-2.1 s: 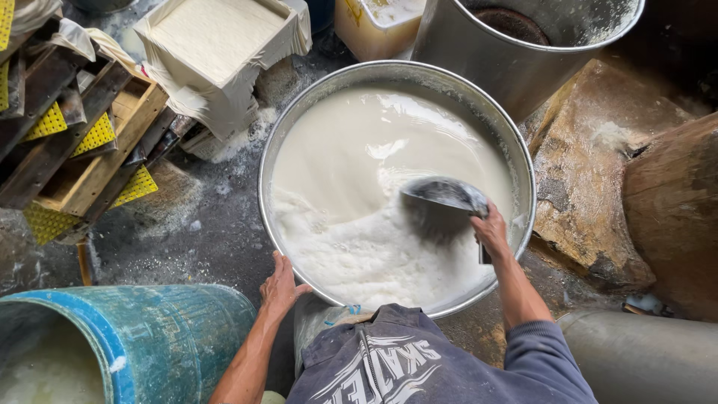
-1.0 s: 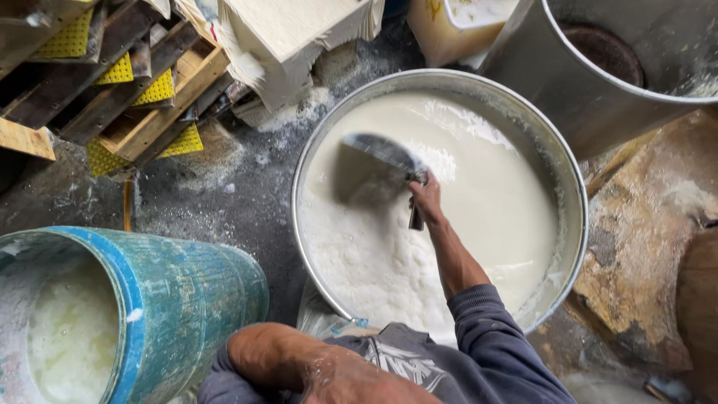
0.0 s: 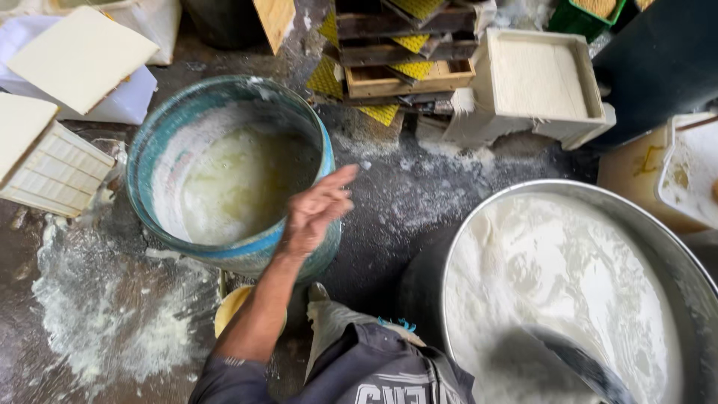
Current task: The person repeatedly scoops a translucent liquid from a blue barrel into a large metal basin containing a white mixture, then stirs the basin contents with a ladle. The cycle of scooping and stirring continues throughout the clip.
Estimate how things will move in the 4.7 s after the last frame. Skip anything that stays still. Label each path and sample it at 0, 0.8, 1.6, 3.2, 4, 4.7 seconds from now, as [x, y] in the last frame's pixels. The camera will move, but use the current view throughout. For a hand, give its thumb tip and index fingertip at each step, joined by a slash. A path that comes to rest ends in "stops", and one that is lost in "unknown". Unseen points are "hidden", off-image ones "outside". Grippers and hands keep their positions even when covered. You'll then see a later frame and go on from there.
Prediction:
large metal ladle: [578, 365] [328, 119] [286, 170] [529, 257] [642, 295] [687, 271]
left hand: [346, 209]/[346, 200] [248, 218]/[240, 221] [240, 231]/[232, 228] unknown
right hand: [586, 367]/[598, 373] [331, 194]/[333, 203] [304, 200]/[308, 202] [511, 305]/[511, 307] [587, 310]/[587, 310] [610, 297]/[610, 297]

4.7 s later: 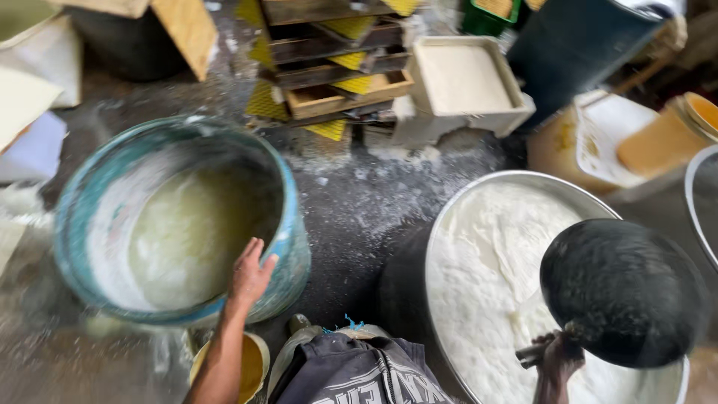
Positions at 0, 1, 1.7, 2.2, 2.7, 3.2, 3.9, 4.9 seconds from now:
large metal ladle: [620, 294] [226, 170] [225, 212] [249, 187] [406, 239] [540, 283] [593, 327] [604, 298]
left hand: [278, 256]/[263, 239] [217, 253]/[213, 253] [211, 246]/[207, 248] [207, 259]/[208, 269] [205, 261]/[204, 268] [388, 256]/[378, 237] [427, 282]/[420, 247] [425, 277]/[416, 248]
right hand: [560, 323]/[561, 323] [264, 177]/[273, 164] [253, 241]/[256, 245] [292, 225]/[295, 229] [423, 296]/[426, 303] [511, 319]/[511, 323] [547, 345]/[545, 344] [584, 331]/[588, 333]

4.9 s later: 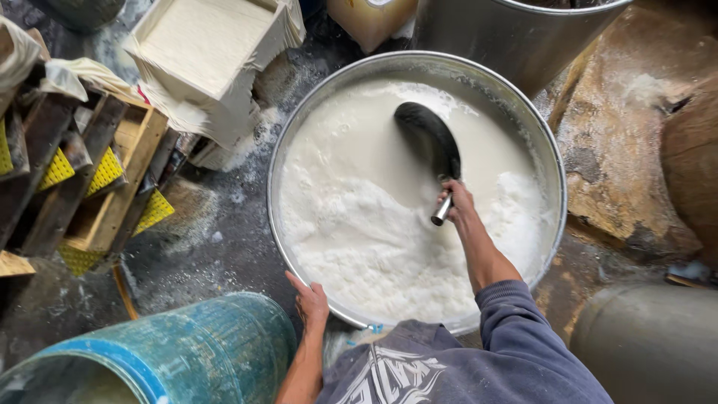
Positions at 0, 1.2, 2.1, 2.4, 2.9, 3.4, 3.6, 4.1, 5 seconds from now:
large metal ladle: [432, 143] [455, 203] [408, 152] [346, 142] [377, 186] [467, 220] [478, 234] [410, 178] [380, 196]
right hand: [444, 181]/[449, 177] [480, 224]/[490, 203] [422, 195]/[426, 196] [378, 164]/[381, 153] [403, 198]/[407, 172] [497, 250]/[505, 230] [505, 272]/[513, 258] [428, 221]/[431, 221] [406, 213]/[406, 185]

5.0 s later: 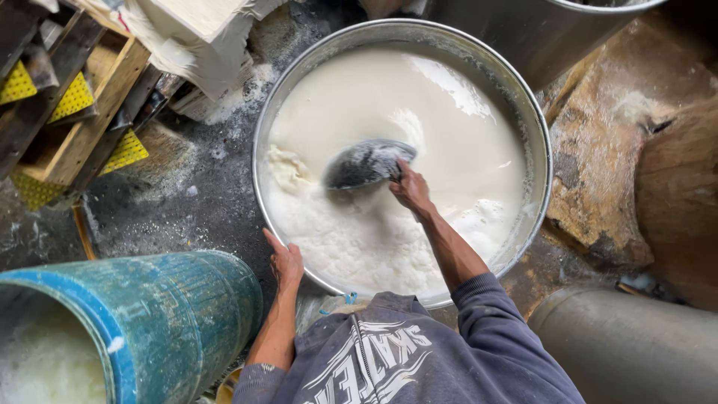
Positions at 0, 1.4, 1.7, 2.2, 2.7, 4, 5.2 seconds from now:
large metal ladle: [370, 164] [387, 122] [337, 108] [372, 161] [450, 201] [331, 132] hidden
left hand: [292, 245]/[261, 231] [293, 244]/[264, 230] [292, 245]/[262, 232] [291, 249]/[260, 235] [295, 245]/[264, 231] [289, 249]/[259, 235] outside
right hand: [394, 184]/[399, 156] [397, 169]/[400, 168] [367, 139]/[375, 122] [397, 179]/[403, 152] [472, 232]/[488, 210] [362, 150]/[368, 126] unknown

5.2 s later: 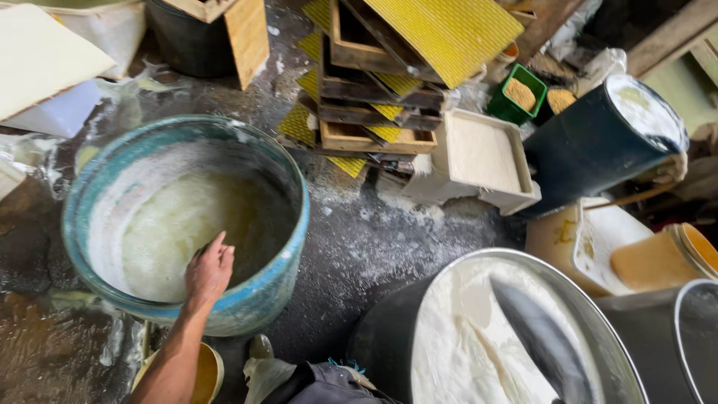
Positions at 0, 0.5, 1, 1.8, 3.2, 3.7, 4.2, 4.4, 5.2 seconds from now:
large metal ladle: hidden [355, 187] [233, 171] [220, 224] [454, 320] [555, 363] [580, 381] [613, 333] [264, 168]
left hand: [233, 248]/[225, 232] [218, 263]/[207, 260] [210, 247]/[199, 241] [207, 255]/[195, 247] unknown

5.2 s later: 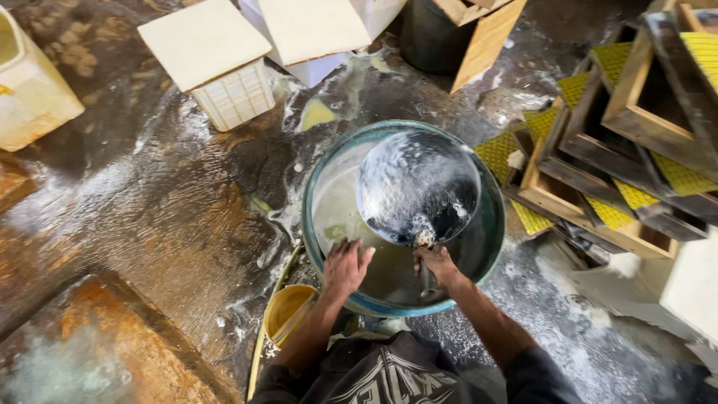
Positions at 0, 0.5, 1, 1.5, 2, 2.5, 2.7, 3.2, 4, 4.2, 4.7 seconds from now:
large metal ladle: [417, 190] [419, 206] [377, 211] [411, 212] [509, 357] outside outside outside outside outside outside
left hand: [371, 248]/[359, 238] [369, 261]/[357, 247] [358, 251]/[352, 243] [344, 241]/[343, 234] [377, 253]/[377, 240] outside/[513, 389] outside outside/[522, 396] outside/[513, 393] outside/[509, 390] outside/[506, 385]
right hand: [414, 249]/[415, 255] [431, 235]/[434, 242] [375, 250]/[375, 259] [428, 265]/[422, 276] outside outside outside outside outside outside outside

